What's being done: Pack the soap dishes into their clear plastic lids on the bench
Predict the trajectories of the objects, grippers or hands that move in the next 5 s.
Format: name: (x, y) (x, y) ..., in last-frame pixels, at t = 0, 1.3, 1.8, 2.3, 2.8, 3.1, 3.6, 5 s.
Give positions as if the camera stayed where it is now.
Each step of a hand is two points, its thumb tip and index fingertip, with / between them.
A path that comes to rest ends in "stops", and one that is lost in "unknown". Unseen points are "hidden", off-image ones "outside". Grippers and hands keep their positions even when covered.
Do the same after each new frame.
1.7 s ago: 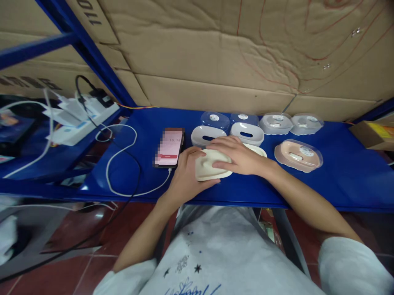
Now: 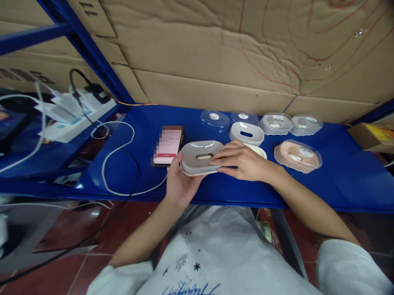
cream soap dish base: (203, 161) (206, 161) (207, 162) (207, 163) hidden hidden hidden (206, 124)
grey slotted soap tray: (203, 157) (206, 159) (206, 159) (206, 160) (204, 160) (205, 161) (205, 162) (206, 124)
clear plastic lid: (215, 120) (211, 120) (212, 123) (206, 154) (204, 157) (205, 157) (205, 158) (206, 120)
left hand: (184, 150)/(196, 143) (188, 151)/(198, 147) (189, 151)/(200, 147) (184, 149)/(203, 147) (184, 150)/(201, 148) (183, 151)/(200, 148) (182, 151)/(202, 148) (200, 159)/(210, 152)
right hand: (218, 171)/(207, 168) (210, 136)/(210, 118) (210, 134)/(210, 115) (210, 173)/(203, 146) (210, 179)/(199, 151) (212, 180)/(198, 155) (213, 180)/(200, 162) (220, 139)/(214, 128)

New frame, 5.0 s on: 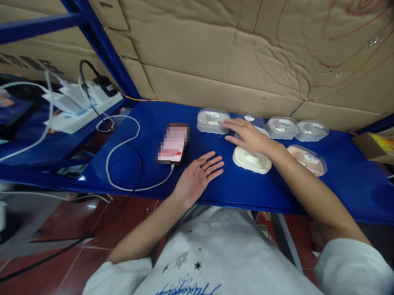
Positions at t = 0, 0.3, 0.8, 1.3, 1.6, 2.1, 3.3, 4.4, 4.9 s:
cream soap dish base: (252, 161) (250, 155) (226, 166) (219, 168) (221, 162) (221, 162) (227, 168) (222, 165) (236, 147)
grey slotted soap tray: (259, 133) (259, 133) (250, 135) (223, 160) (224, 160) (223, 161) (227, 166) (223, 163) (236, 146)
clear plastic lid: (250, 120) (250, 120) (250, 120) (250, 120) (250, 120) (250, 120) (242, 135) (222, 160) (237, 142)
left hand: (205, 158)/(215, 152) (207, 160)/(217, 155) (207, 158)/(218, 157) (200, 155)/(215, 154) (203, 154)/(214, 152) (203, 155)/(214, 152) (209, 156)/(218, 154) (200, 152)/(215, 150) (206, 155)/(217, 151)
right hand: (226, 139)/(220, 129) (241, 166)/(240, 162) (246, 140)/(245, 133) (222, 179)/(214, 168) (224, 176)/(215, 167) (222, 179)/(212, 171) (240, 147)/(245, 125) (228, 178)/(220, 150) (237, 160)/(236, 133)

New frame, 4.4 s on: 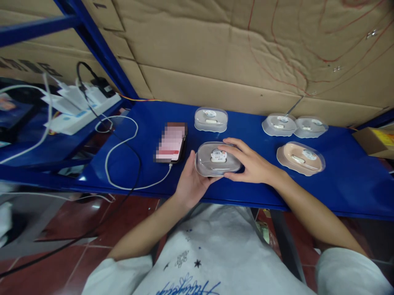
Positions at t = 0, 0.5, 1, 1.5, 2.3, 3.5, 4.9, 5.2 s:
cream soap dish base: (219, 162) (233, 144) (244, 130) (246, 124) stops
grey slotted soap tray: (219, 161) (233, 144) (243, 130) (246, 123) stops
clear plastic lid: (219, 157) (233, 140) (243, 126) (247, 120) stops
cream soap dish base: (298, 160) (298, 160) (298, 160) (298, 160) hidden (225, 172) (225, 175) (219, 179)
peach slotted soap tray: (300, 159) (300, 159) (300, 159) (300, 159) (295, 158) (226, 169) (227, 161) (225, 153)
clear plastic lid: (303, 157) (303, 157) (303, 157) (303, 157) (298, 155) (232, 144) (209, 128) (209, 128)
left hand: (197, 150)/(213, 148) (203, 154)/(214, 149) (209, 160)/(221, 155) (213, 161)/(216, 162) (205, 156)/(207, 174) (224, 187)/(215, 152) (224, 185)/(210, 150) (215, 193)/(216, 169)
right hand: (225, 175)/(217, 148) (235, 157)/(233, 131) (243, 140)/(247, 119) (250, 130)/(247, 128) (278, 158)/(277, 136) (239, 155)/(235, 138) (235, 166)/(225, 157) (230, 165)/(222, 149)

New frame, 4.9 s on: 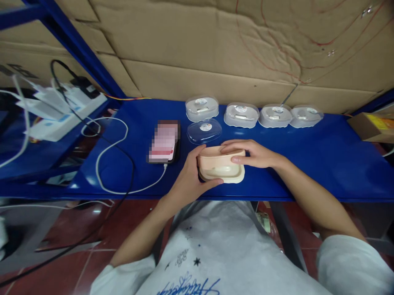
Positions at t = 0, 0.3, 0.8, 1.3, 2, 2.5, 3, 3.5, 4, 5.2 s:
cream soap dish base: (241, 117) (241, 117) (241, 117) (241, 124) (220, 156) (214, 169) (212, 170) (215, 171) (216, 169) (234, 150)
grey slotted soap tray: (241, 117) (241, 117) (241, 117) (240, 123) (225, 148) (214, 166) (212, 166) (214, 167) (216, 165) (235, 126)
clear plastic lid: (241, 113) (241, 113) (241, 113) (240, 119) (227, 141) (238, 130) (236, 129) (234, 110) stops
cream soap dish base: (222, 172) (216, 177) (213, 172) (212, 170) (214, 173) stops
peach slotted soap tray: (221, 158) (219, 150) (203, 147) (199, 140) stops
left hand: (221, 182)/(205, 147) (213, 191)/(212, 167) (209, 186)/(217, 182) (220, 189)/(225, 178) (219, 186)/(191, 139) (217, 194)/(190, 144) (218, 195)/(190, 145) (220, 196)/(194, 145) (221, 192)/(196, 143) (225, 192)/(205, 151)
right hand: (231, 161)/(221, 154) (227, 161)/(217, 145) (224, 150)/(217, 148) (238, 132)/(244, 112) (241, 148)/(236, 124) (236, 141)/(237, 123) (232, 141)/(233, 144) (231, 137)/(230, 137) (235, 188)/(216, 144) (241, 175)/(228, 139)

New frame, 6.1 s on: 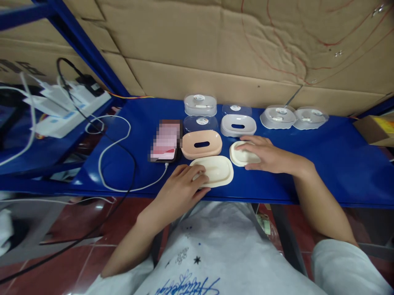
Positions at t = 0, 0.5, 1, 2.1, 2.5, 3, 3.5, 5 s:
cream soap dish base: (212, 171) (212, 171) (212, 173) (202, 176) (197, 170) (198, 169) (199, 170) (195, 168)
peach slotted soap tray: (201, 144) (201, 144) (201, 144) (205, 140) (195, 166) (195, 168) (198, 168) (195, 168)
clear plastic lid: (201, 124) (201, 124) (201, 124) (201, 124) (201, 124) (201, 124) (200, 129) (197, 164)
left hand: (206, 186)/(208, 181) (208, 187)/(206, 185) (196, 181)/(198, 176) (192, 177)/(201, 164) (171, 162)/(198, 159) (182, 166)/(192, 156) (183, 166)/(195, 155) (174, 160)/(194, 153)
right hand: (246, 168)/(235, 151) (243, 168)/(236, 158) (223, 188)/(220, 174) (218, 154)/(214, 146) (219, 179)/(209, 174) (220, 172)/(208, 168) (202, 144)/(194, 122) (206, 187)/(191, 157)

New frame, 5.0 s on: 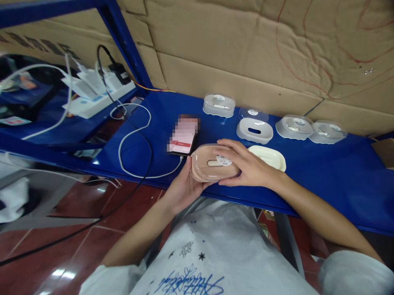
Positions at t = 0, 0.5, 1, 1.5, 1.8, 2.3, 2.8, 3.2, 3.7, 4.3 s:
cream soap dish base: (268, 159) (268, 159) (268, 159) (268, 159) (267, 160) (230, 164) (225, 165) (226, 162) (233, 167) (231, 168)
grey slotted soap tray: (254, 131) (254, 131) (254, 131) (254, 131) (254, 131) (254, 130) (224, 162) (225, 160) (230, 165) (229, 166)
clear plastic lid: (254, 115) (254, 115) (254, 115) (254, 115) (254, 115) (254, 115) (254, 115) (254, 115) (252, 116) (246, 146)
cream soap dish base: (215, 165) (216, 166) (246, 167) (308, 159) stops
peach slotted soap tray: (215, 164) (216, 165) (245, 166) (307, 157) (311, 157) stops
clear plastic lid: (217, 161) (217, 161) (247, 163) (311, 154) stops
left hand: (192, 155)/(210, 150) (193, 155)/(213, 153) (199, 163)/(220, 161) (208, 170)/(224, 169) (210, 169)/(223, 165) (214, 151)/(228, 151) (204, 146)/(223, 150) (211, 150)/(221, 148) (216, 154)/(224, 151) (210, 149)/(228, 153)
right hand: (220, 185)/(211, 153) (221, 186)/(213, 152) (247, 187)/(243, 149) (302, 166)/(314, 146) (275, 171)/(274, 162) (250, 148)/(245, 138) (234, 180)/(224, 171) (240, 165)/(228, 154) (246, 131)/(252, 114) (240, 164)/(236, 137)

